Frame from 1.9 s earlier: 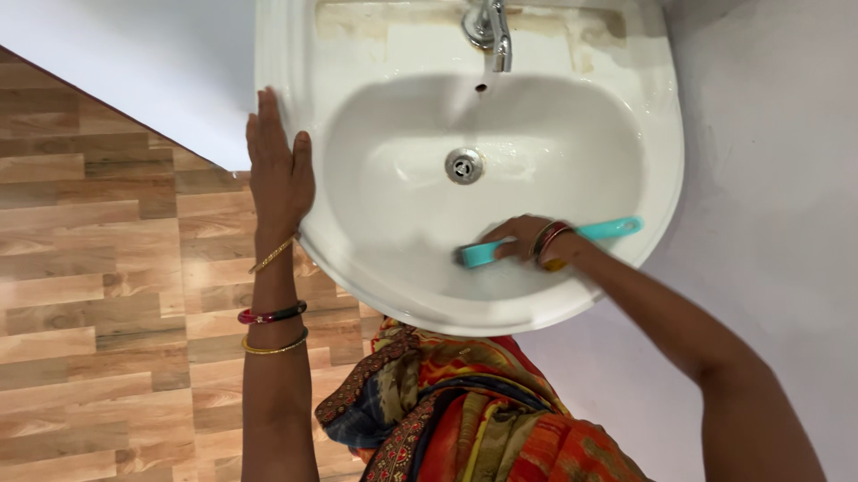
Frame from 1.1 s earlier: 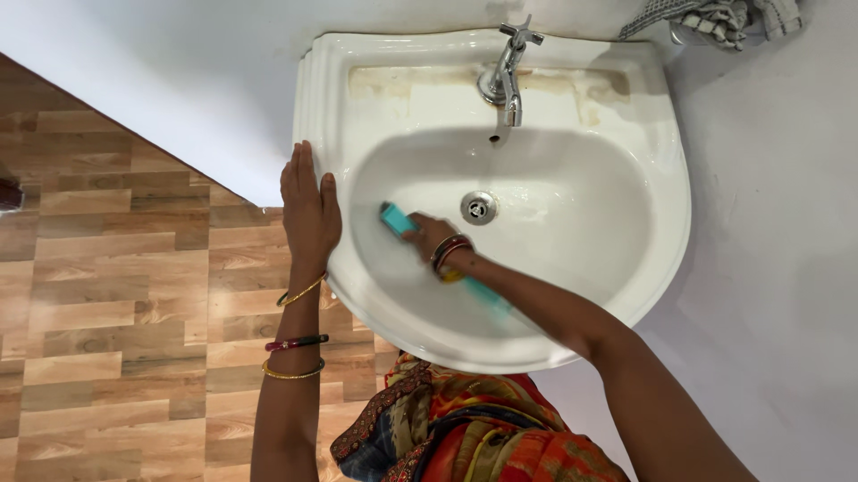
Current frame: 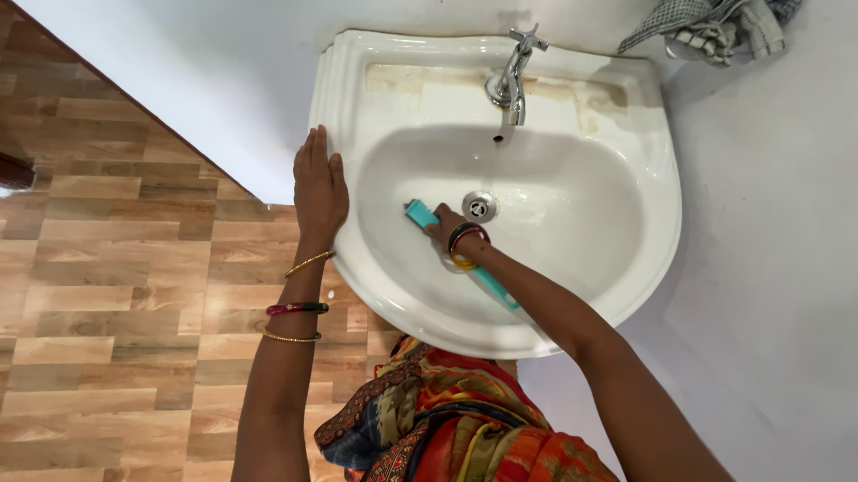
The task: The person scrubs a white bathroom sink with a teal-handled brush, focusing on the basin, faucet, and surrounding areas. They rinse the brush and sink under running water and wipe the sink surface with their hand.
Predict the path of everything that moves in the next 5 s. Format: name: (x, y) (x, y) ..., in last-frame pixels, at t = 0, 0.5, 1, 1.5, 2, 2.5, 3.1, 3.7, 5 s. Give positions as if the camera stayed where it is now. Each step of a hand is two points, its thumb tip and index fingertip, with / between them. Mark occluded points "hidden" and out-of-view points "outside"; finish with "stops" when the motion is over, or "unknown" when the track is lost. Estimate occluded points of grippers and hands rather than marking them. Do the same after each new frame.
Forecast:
teal scrub brush: (463, 254) (494, 249) (559, 253) (580, 267) (604, 262) (575, 317) (564, 263) (535, 249) (620, 109)
left hand: (336, 159)/(320, 131) (336, 158)/(320, 131) (335, 159)/(319, 131) (333, 158)/(315, 130) (335, 159)/(319, 134) (332, 158)/(316, 133) (333, 163)/(314, 138) (369, 199)/(349, 164) (537, 176)/(522, 116)
right hand: (419, 233)/(428, 224) (444, 243)/(448, 233) (509, 257)/(508, 234) (532, 273)/(528, 263) (549, 283)/(547, 281) (531, 356)/(517, 352) (576, 282)/(557, 244) (551, 261)/(555, 235) (606, 102)/(600, 114)

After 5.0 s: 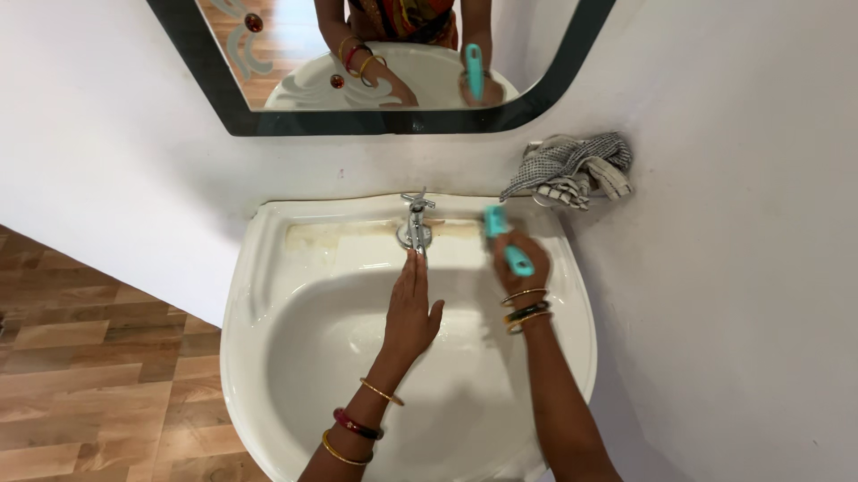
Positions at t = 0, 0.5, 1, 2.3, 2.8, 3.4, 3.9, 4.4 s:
teal scrub brush: (507, 242) (515, 243) (470, 259) (458, 261) (497, 245) (528, 243) (506, 245) (485, 250)
right hand: (492, 237)/(492, 246) (498, 238)/(496, 246) (468, 254)/(467, 254) (457, 247)/(455, 253) (494, 234)/(486, 238) (512, 238)/(519, 236) (504, 239)/(508, 240) (483, 247)/(488, 249)

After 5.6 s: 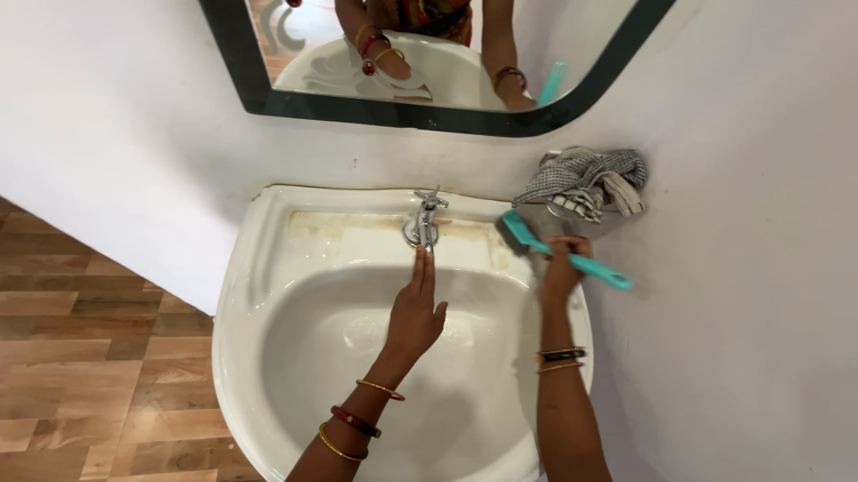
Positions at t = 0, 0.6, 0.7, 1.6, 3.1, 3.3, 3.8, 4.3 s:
teal scrub brush: (562, 254) (497, 251) (481, 260) (465, 269) (531, 281) (520, 256) (520, 257) (506, 258)
right hand: (551, 241)/(554, 241) (491, 243)/(490, 247) (482, 252)/(482, 259) (466, 263)/(469, 267) (522, 273)/(526, 277) (515, 255)/(520, 256) (515, 253)/(519, 256) (502, 254)/(503, 258)

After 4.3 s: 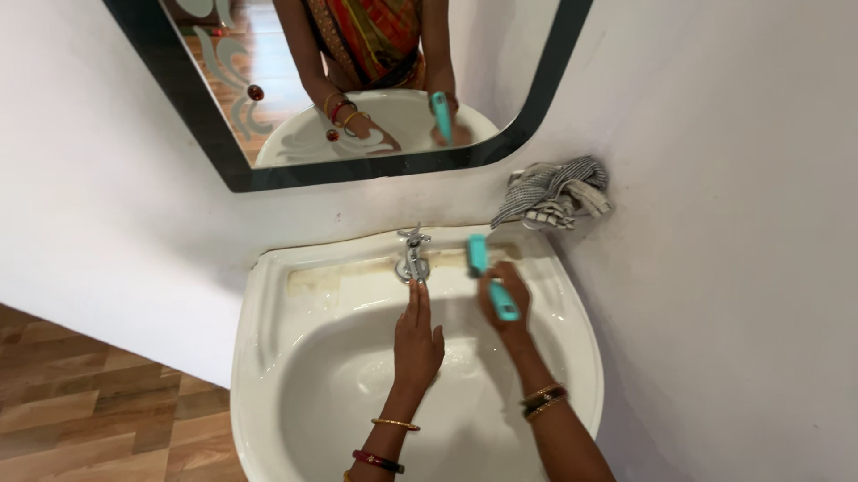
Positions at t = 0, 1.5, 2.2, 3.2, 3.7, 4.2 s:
teal scrub brush: (492, 278) (464, 285) (479, 280) (381, 364) (314, 308) (328, 308)
left hand: (438, 332)/(420, 286) (442, 330)/(423, 283) (445, 323)/(431, 278) (289, 391)/(258, 353) (283, 377)/(244, 333) (299, 354)/(248, 303)
right hand: (487, 275)/(489, 279) (458, 280)/(462, 285) (469, 271)/(472, 276) (368, 356)/(370, 352) (309, 301)/(311, 298) (321, 300)/(328, 307)

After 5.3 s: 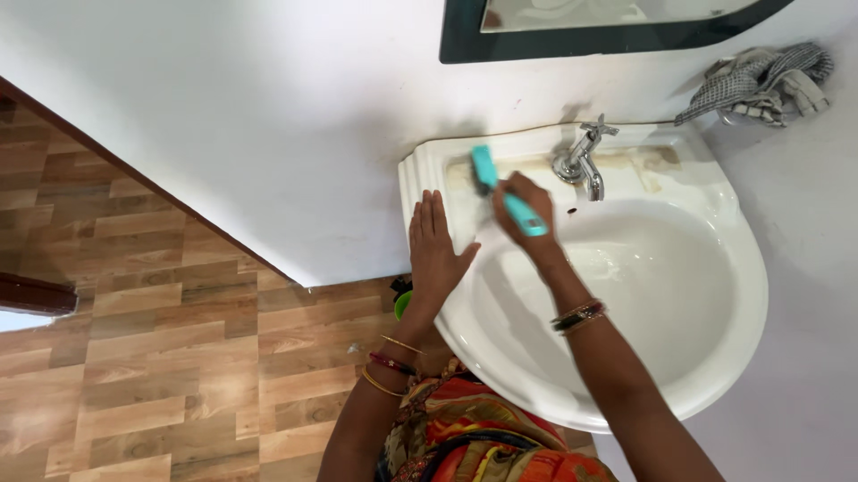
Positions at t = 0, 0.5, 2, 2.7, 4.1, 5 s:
teal scrub brush: (505, 193) (496, 234) (576, 218) (540, 272) (715, 170) (696, 185)
left hand: (475, 242)/(432, 193) (442, 221)/(421, 195) (449, 228)/(422, 198) (460, 246)/(426, 207) (639, 247)/(617, 198) (636, 243)/(627, 194)
right hand: (504, 180)/(511, 189) (482, 221)/(490, 227) (560, 212)/(565, 218) (534, 276)/(537, 270) (702, 165)/(704, 171) (693, 175)/(691, 176)

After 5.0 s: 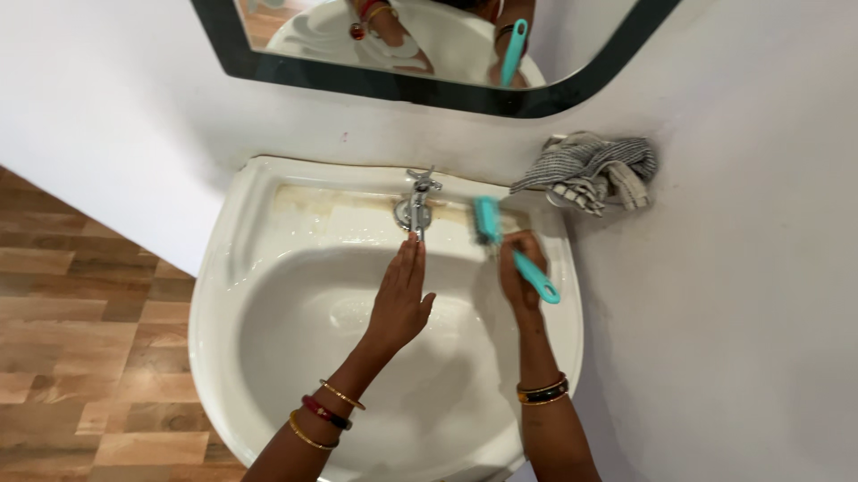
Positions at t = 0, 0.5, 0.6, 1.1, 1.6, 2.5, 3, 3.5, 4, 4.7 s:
teal scrub brush: (513, 253) (492, 257) (510, 252) (538, 247) (500, 254) (471, 256) (506, 256) (462, 254) (524, 246) (475, 259)
right hand: (512, 242)/(511, 243) (490, 248)/(486, 246) (499, 245)/(495, 242) (524, 239)/(519, 239) (502, 246)/(496, 245) (471, 247)/(465, 241) (502, 245)/(500, 242) (458, 249)/(453, 243) (513, 236)/(508, 235) (474, 250)/(468, 248)

